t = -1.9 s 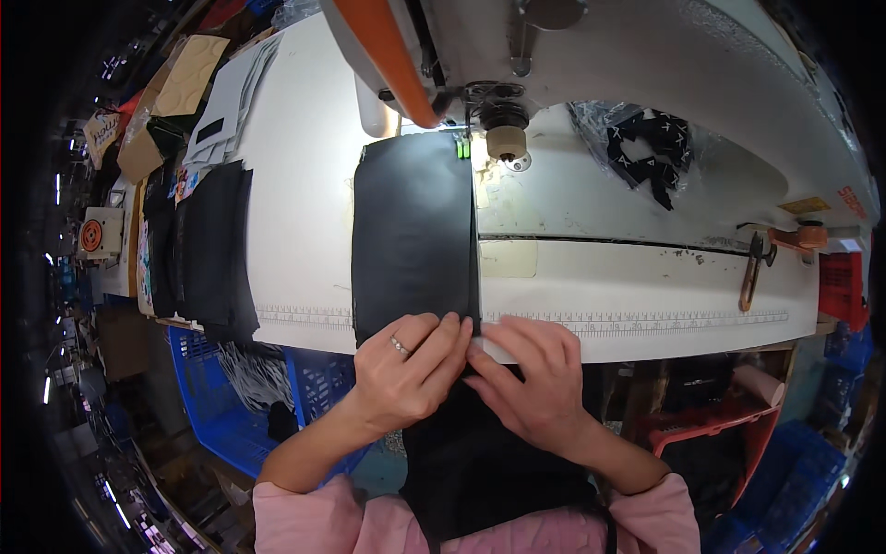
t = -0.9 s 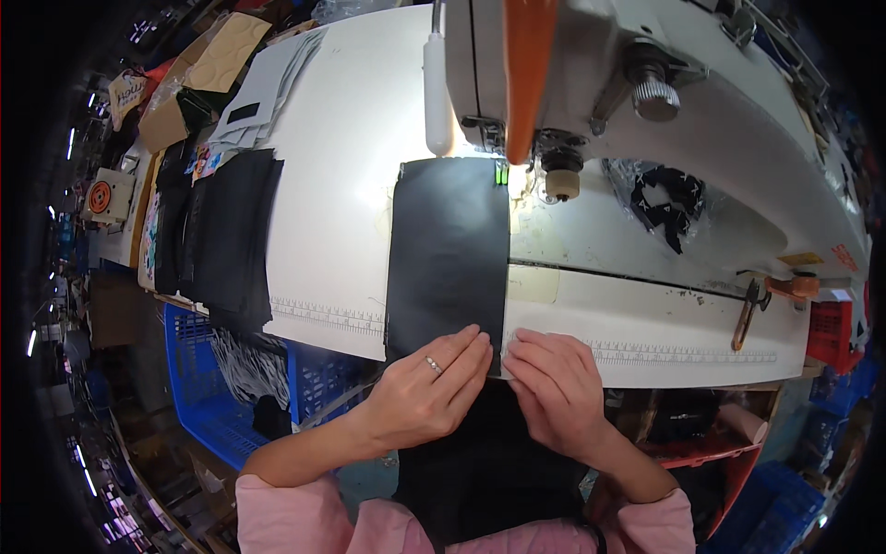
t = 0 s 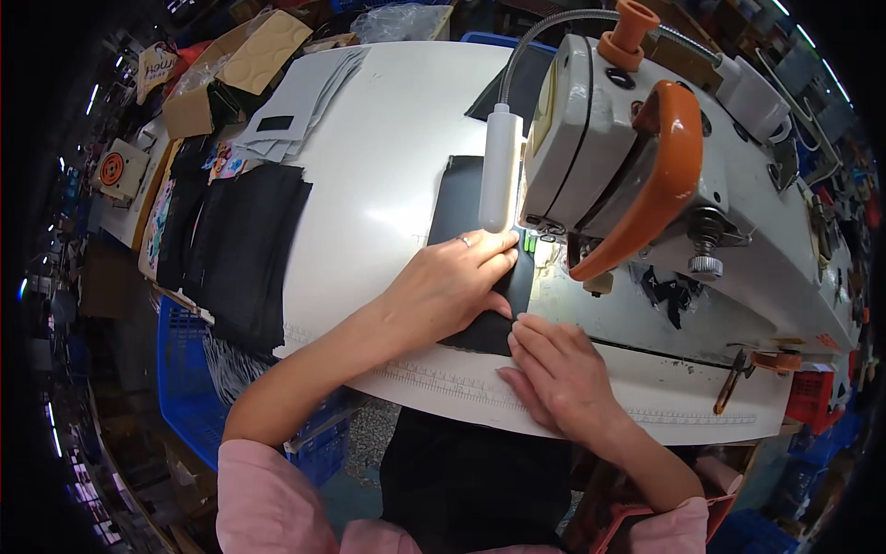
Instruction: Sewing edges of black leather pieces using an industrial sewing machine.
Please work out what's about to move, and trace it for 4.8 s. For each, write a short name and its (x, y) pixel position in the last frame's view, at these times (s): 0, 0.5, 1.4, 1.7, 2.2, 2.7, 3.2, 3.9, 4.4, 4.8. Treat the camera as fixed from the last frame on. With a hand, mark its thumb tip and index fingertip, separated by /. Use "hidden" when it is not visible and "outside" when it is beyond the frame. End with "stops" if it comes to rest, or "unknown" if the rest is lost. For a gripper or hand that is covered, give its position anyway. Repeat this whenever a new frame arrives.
black leather panel with grey lining: (478, 256) (476, 210) (471, 182) (471, 165) (437, 287) (433, 275) stops
left hand: (505, 308)/(510, 263) (496, 288)/(503, 264) (484, 276)/(510, 258) (487, 241)/(503, 226) (484, 288)/(468, 275) (507, 288)/(512, 259) (507, 286)/(513, 257) (503, 311)/(515, 285) (448, 259)/(454, 242) (489, 281)/(508, 263)
right hand: (508, 368)/(514, 346) (539, 321)/(528, 299) (526, 318)/(527, 277) (524, 321)/(528, 276) (805, 349)/(817, 327) (844, 355)/(841, 338) (850, 354)/(849, 338) (831, 355)/(831, 343) (676, 307)/(679, 294) (672, 296)/(675, 287)

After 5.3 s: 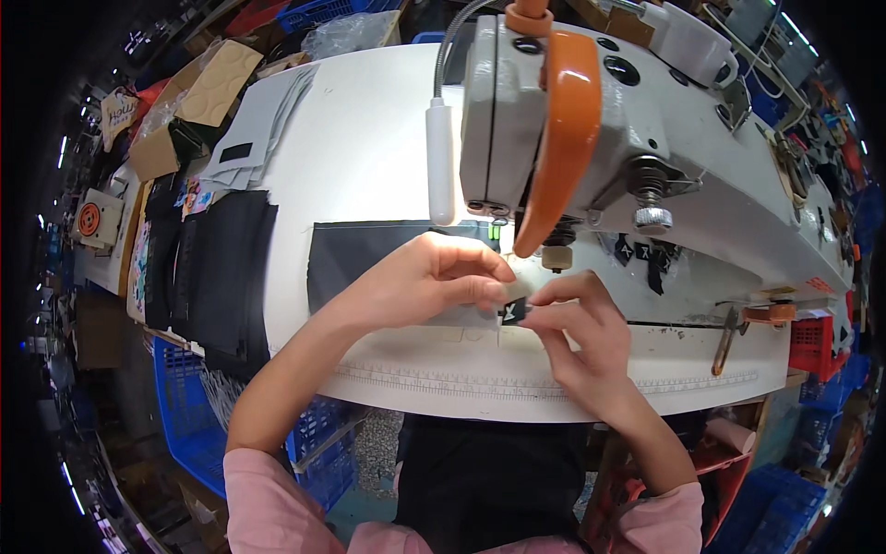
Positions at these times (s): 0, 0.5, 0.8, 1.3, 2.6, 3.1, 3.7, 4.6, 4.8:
black leather panel with grey lining: (401, 270) (398, 266) (398, 268) (399, 274) (402, 274) (401, 276) (400, 264) (399, 195) (398, 194)
small black label with white logo: (515, 312) (493, 287) (493, 279) (489, 274) hidden hidden hidden hidden hidden
left hand: (496, 289)/(500, 283) (485, 284)/(488, 286) (476, 277)/(480, 280) (475, 269)/(473, 269) (462, 311)/(483, 284) (464, 326)/(482, 301) (454, 323)/(477, 305) (458, 247)/(477, 231) (459, 249)/(476, 234)
right hand: (538, 323)/(530, 319) (514, 323)/(506, 311) (505, 326)/(498, 308) (506, 329)/(502, 315) (503, 326)/(509, 323) (515, 321)/(507, 307) (505, 334)/(493, 313) (495, 307)/(493, 268) (494, 310)/(496, 270)

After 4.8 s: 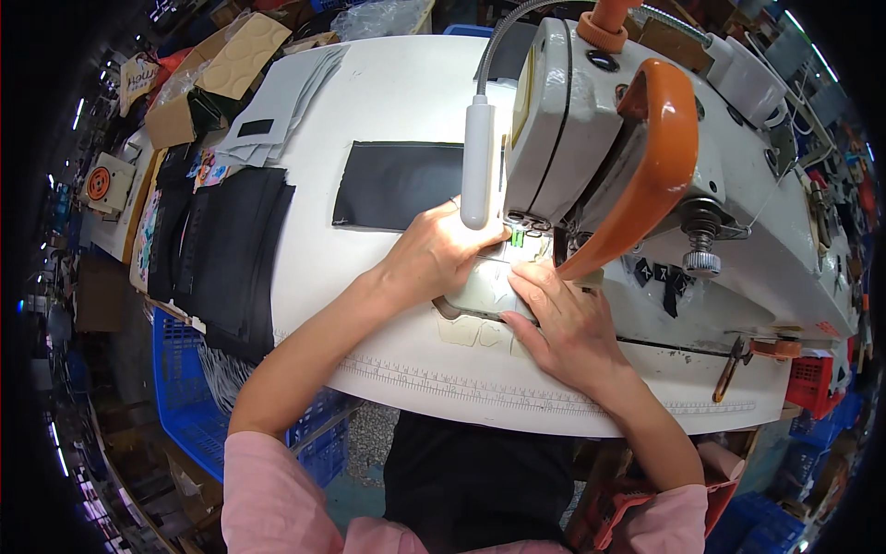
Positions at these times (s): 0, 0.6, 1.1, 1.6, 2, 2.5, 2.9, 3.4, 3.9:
black leather panel with grey lining: (422, 187) (466, 328) (457, 320) stops
left hand: (479, 250)/(498, 236) (498, 285)/(510, 256) (502, 287)/(507, 256) (500, 287)/(509, 259) (471, 309)/(491, 274) (467, 329)/(485, 291) (476, 381)/(482, 344) (472, 375)/(485, 354) (487, 333)/(495, 296)
right hand: (508, 315)/(514, 276) (726, 354)/(736, 332) (836, 333)/(837, 316) (838, 339)/(837, 320) (663, 370)/(661, 340) (526, 354)/(520, 320) (509, 374)/(501, 351) (512, 386)/(504, 362) (508, 379)/(492, 358)

